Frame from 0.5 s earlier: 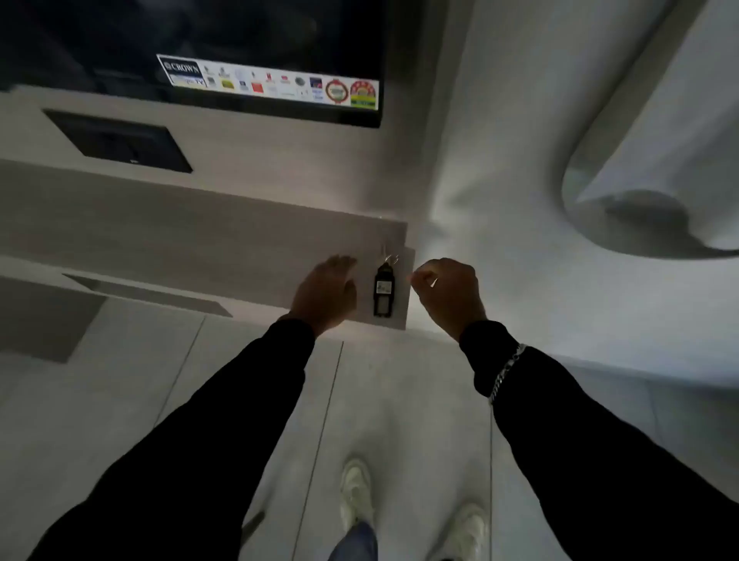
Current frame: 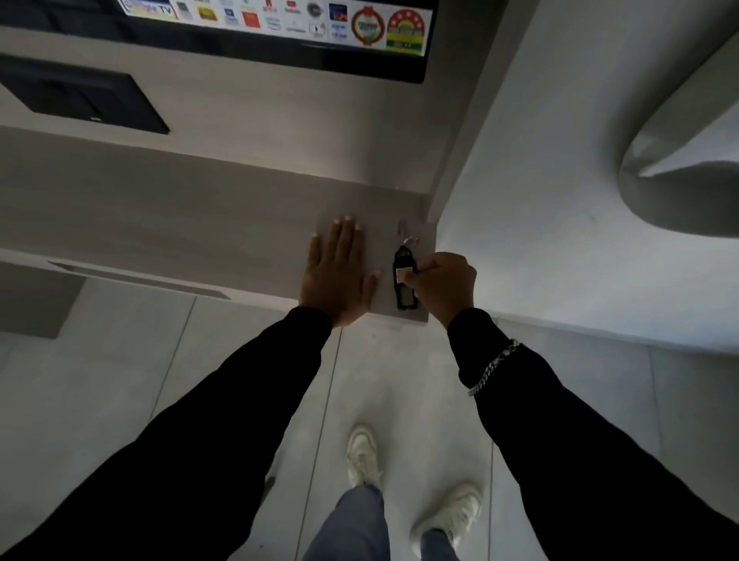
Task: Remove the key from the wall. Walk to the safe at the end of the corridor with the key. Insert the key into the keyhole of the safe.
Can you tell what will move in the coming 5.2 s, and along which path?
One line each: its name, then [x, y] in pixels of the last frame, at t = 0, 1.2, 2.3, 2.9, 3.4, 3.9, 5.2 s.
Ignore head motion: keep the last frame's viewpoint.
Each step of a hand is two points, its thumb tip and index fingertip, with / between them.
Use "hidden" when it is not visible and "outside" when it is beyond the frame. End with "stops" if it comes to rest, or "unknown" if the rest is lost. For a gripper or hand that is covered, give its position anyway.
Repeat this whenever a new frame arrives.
key with black numbered key tag: [404, 275] outside outside outside hidden hidden hidden
left hand: [375, 271]/[353, 229] outside outside outside unknown
right hand: [403, 274]/[421, 285] outside outside outside unknown

